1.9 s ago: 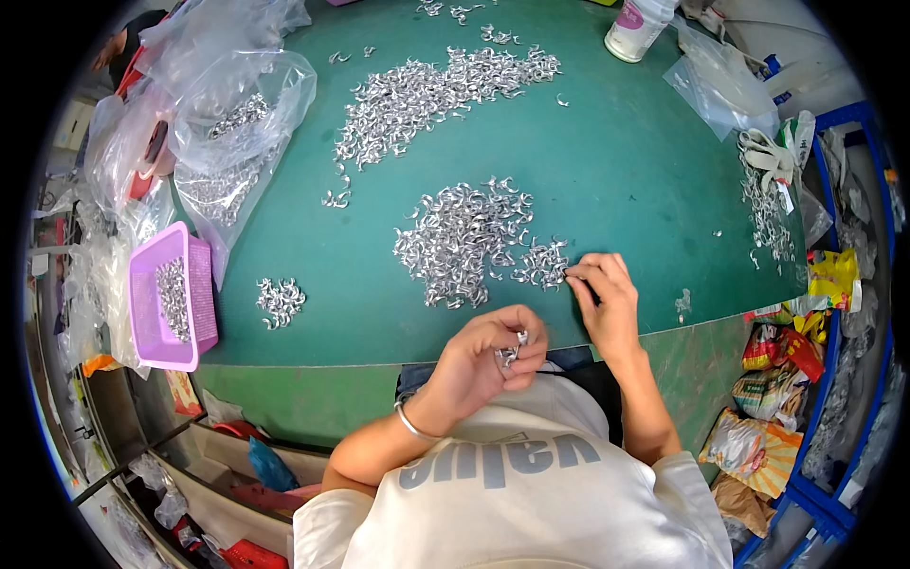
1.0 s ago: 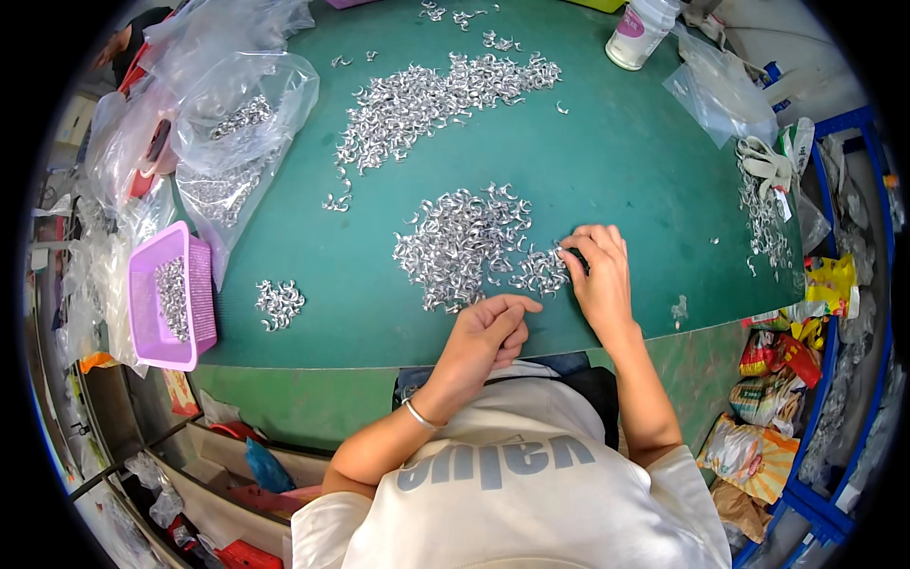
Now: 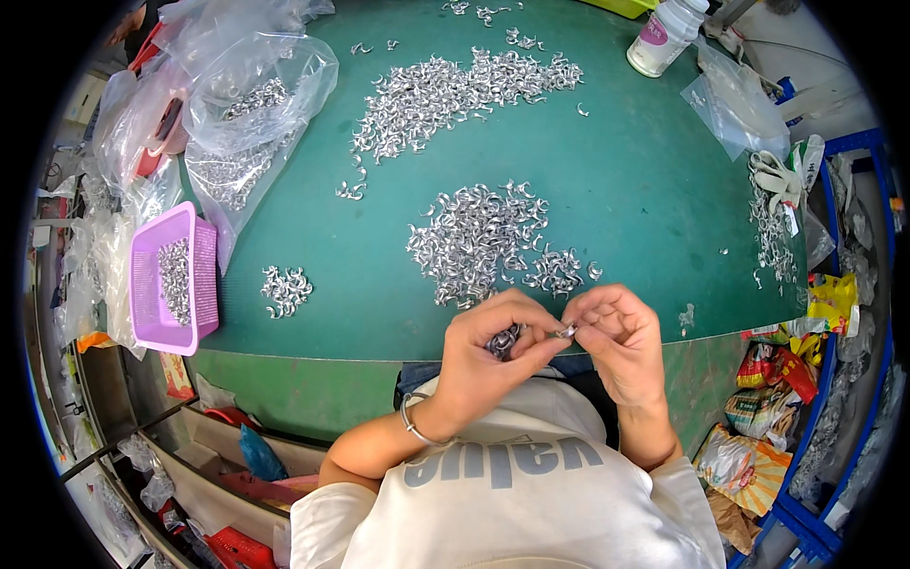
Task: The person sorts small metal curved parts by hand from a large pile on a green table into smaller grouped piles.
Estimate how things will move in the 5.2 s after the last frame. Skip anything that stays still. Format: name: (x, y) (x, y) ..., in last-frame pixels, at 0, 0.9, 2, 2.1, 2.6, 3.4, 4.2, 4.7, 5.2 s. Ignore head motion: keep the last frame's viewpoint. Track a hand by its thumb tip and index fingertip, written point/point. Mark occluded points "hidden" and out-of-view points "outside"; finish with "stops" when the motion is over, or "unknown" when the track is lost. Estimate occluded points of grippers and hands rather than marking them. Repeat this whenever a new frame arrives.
handful of curved metal parts: (502, 340) (494, 351) hidden hidden (486, 318) (490, 334) (479, 358) hidden hidden
small curved metal part: hidden hidden hidden (580, 254) (526, 315) (532, 329) (487, 345) hidden hidden
left hand: (557, 344)/(554, 330) (556, 355)/(550, 342) (470, 297)/(479, 278) (459, 286)/(466, 266) (515, 312)/(525, 308) (523, 333)/(534, 320) (478, 335)/(485, 353) (472, 309)/(482, 297) (405, 267)/(415, 256)
right hand: (576, 333)/(581, 303) (576, 341)/(582, 314) (570, 262)/(572, 251) (579, 259)/(580, 249) (536, 324)/(530, 312) (533, 341)/(537, 321) (553, 256)/(559, 239) (502, 289)/(490, 249) (554, 256)/(553, 249)

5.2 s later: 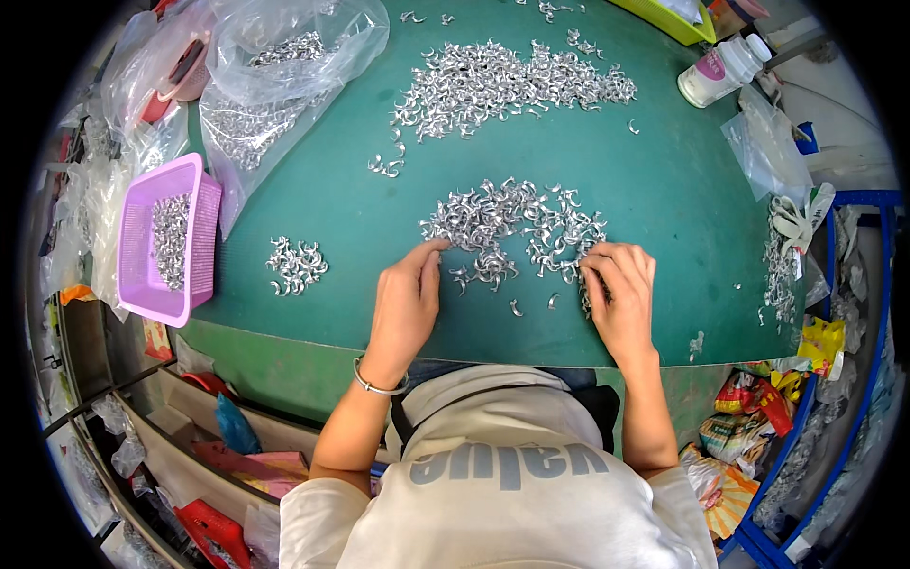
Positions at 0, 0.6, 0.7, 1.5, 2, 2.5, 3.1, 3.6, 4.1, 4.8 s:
handful of curved metal parts: hidden (490, 332) (489, 323) (499, 305) hidden hidden (511, 350) (511, 348) (514, 339) (495, 343)
small curved metal part: hidden (541, 251) (546, 261) (548, 293) (554, 304) (561, 313) (537, 326) (527, 326) hidden hidden
small curved metal part: hidden hidden hidden hidden hidden hidden (581, 310) (577, 317) (568, 325) (567, 335)
left hand: (434, 258)/(444, 247) (520, 322)/(528, 319) (521, 319)/(530, 311) (534, 297)/(539, 290) (542, 310)/(557, 304) (548, 318)/(571, 312) (526, 321)/(544, 332) (525, 327)/(543, 327) (554, 340)/(563, 331) (551, 346)/(549, 332)
right hand: (588, 269)/(590, 262) (549, 260)/(553, 248) (554, 274)/(557, 262) (554, 304)/(558, 280) (555, 315)/(566, 298) (558, 328)/(568, 298) (581, 323)/(576, 295) (582, 326)/(579, 302) (569, 336)/(574, 313) (571, 342)/(568, 326)

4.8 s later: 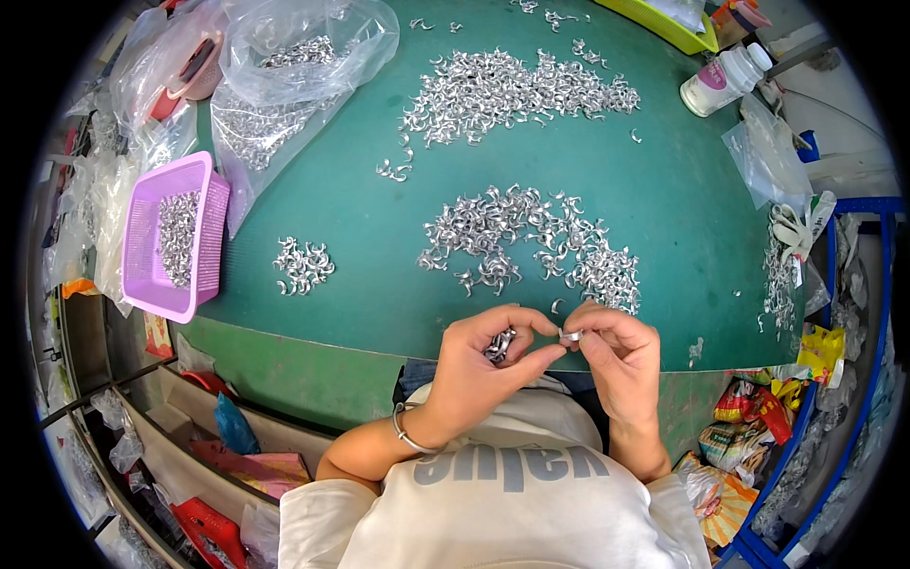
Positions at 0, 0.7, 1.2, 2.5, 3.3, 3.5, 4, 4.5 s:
handful of curved metal parts: (499, 344) (499, 332) (477, 329) hidden hidden (518, 283) (517, 332) (505, 353)
small curved metal part: (569, 337) (571, 318) hidden hidden hidden hidden hidden hidden
small curved metal part: hidden hidden hidden hidden hidden (562, 277) (582, 333) (572, 356)
left hand: (553, 348)/(551, 335) (541, 335)/(545, 324) (515, 323)/(519, 321) (519, 295)/(518, 280) (535, 267)/(532, 257) (547, 281)/(542, 274) (569, 342)/(567, 333) (560, 364)/(567, 348)
right hand: (572, 345)/(570, 328) (583, 323)/(580, 311) (742, 293)/(744, 290) (576, 296)/(580, 285) (574, 273)/(576, 264) (574, 288)/(578, 270) (578, 341)/(590, 325) (570, 367)/(586, 349)

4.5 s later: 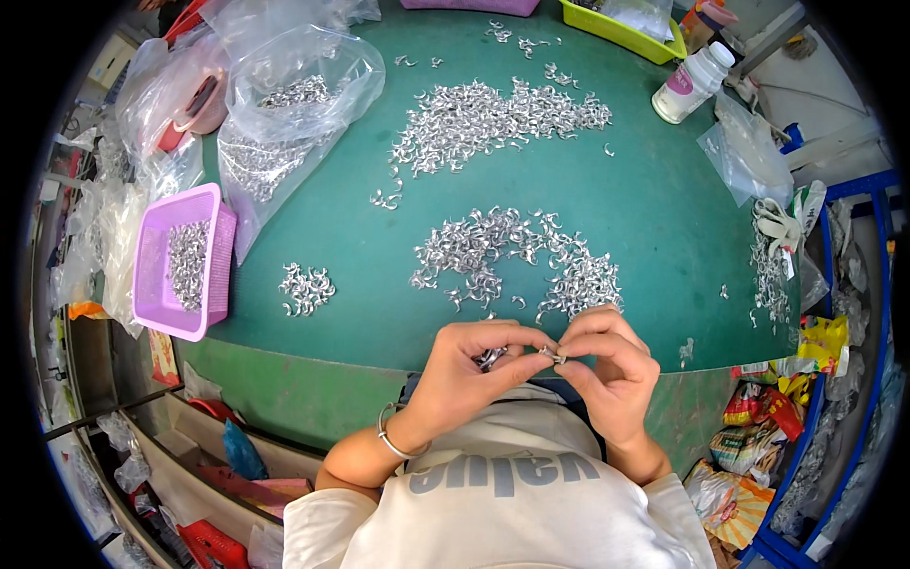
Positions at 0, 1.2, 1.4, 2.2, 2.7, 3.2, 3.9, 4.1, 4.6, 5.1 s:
handful of curved metal parts: (489, 357) (484, 381) (490, 374) (522, 340) (506, 337) (495, 354) (487, 334) (483, 321) (486, 350) (476, 346)
small curved metal part: hidden hidden (558, 272) (570, 328) (557, 327) hidden hidden hidden hidden hidden
small curved metal part: hidden hidden hidden hidden hidden hidden (533, 312) (534, 311) (537, 324) (483, 319)
left hand: (541, 365)/(547, 349) (503, 345)/(520, 348) (516, 349)/(528, 346) (561, 336)/(561, 326) (549, 336)/(552, 321) (506, 319)/(523, 340) (524, 320)/(524, 305) (525, 319)/(523, 311) (531, 336)/(525, 324) (487, 318)/(499, 324)
right hand: (551, 367)/(563, 347) (546, 282)/(549, 276) (564, 278)/(567, 276) (575, 336)/(576, 323) (564, 332)/(571, 317) (543, 289)/(545, 270) (539, 313)/(540, 301) (540, 320)/(537, 302) (544, 327)/(536, 313) (526, 287)/(526, 267)

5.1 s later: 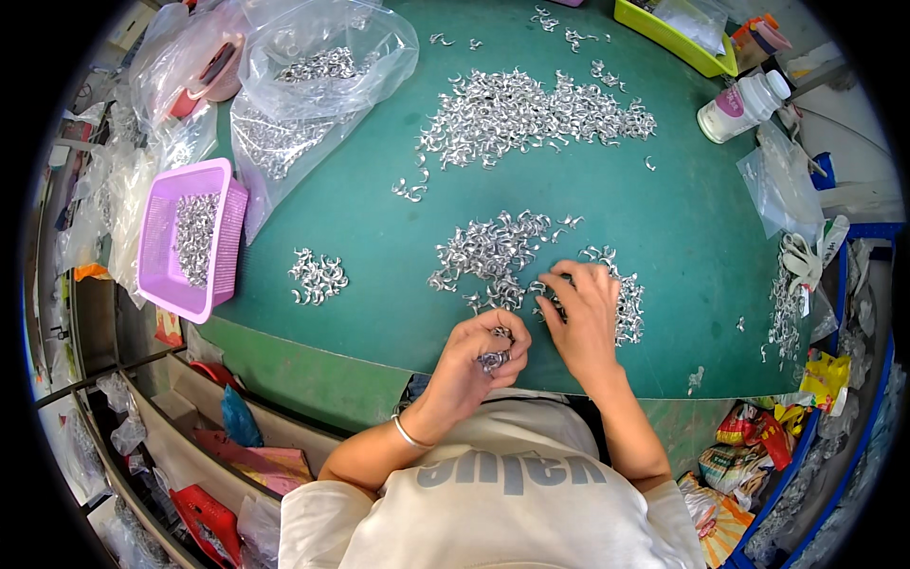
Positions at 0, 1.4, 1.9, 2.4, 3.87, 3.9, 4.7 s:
handful of curved metal parts: (492, 360) (491, 352) (393, 322) (341, 311) (496, 347) (499, 345) (482, 322)
small curved metal part: hidden (555, 343) (442, 299) hidden hidden hidden hidden
left hand: (506, 333)/(517, 340) (540, 350)/(540, 336) (432, 306)/(432, 299) (371, 285)/(372, 282) (525, 356)/(533, 351) (523, 353)/(531, 350) (510, 309)/(519, 316)
right hand: (547, 298)/(551, 278) (555, 354)/(569, 339) (565, 322)/(570, 306) (548, 296)/(547, 287) (540, 355)/(547, 348) (539, 352)/(546, 346) (550, 294)/(549, 287)

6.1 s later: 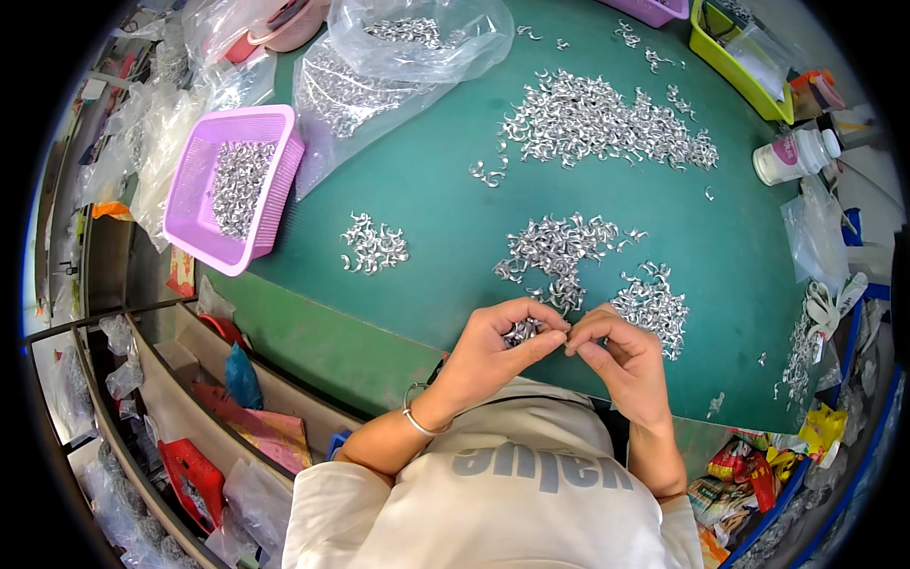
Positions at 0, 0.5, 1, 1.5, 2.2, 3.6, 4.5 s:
handful of curved metal parts: (520, 331) (537, 341) (497, 321) (398, 289) (539, 354) (503, 340) (527, 367)
small curved metal part: (567, 336) (581, 349) (549, 319) hidden hidden hidden hidden
small curved metal part: hidden hidden hidden (595, 307) (586, 363) hidden hidden
small curved metal part: hidden hidden hidden hidden hidden (561, 325) (588, 361)
left hand: (559, 337)/(562, 323) (568, 343)/(578, 340) (529, 319)/(531, 310) (423, 265)/(429, 255) (573, 364)/(579, 356) (509, 313)/(525, 330) (573, 373)/(579, 353)
right hand: (576, 351)/(572, 344) (583, 360)/(590, 343) (596, 341)/(599, 321) (601, 321)/(603, 313) (587, 373)/(596, 355) (582, 342)/(582, 325) (586, 363)/(596, 348)

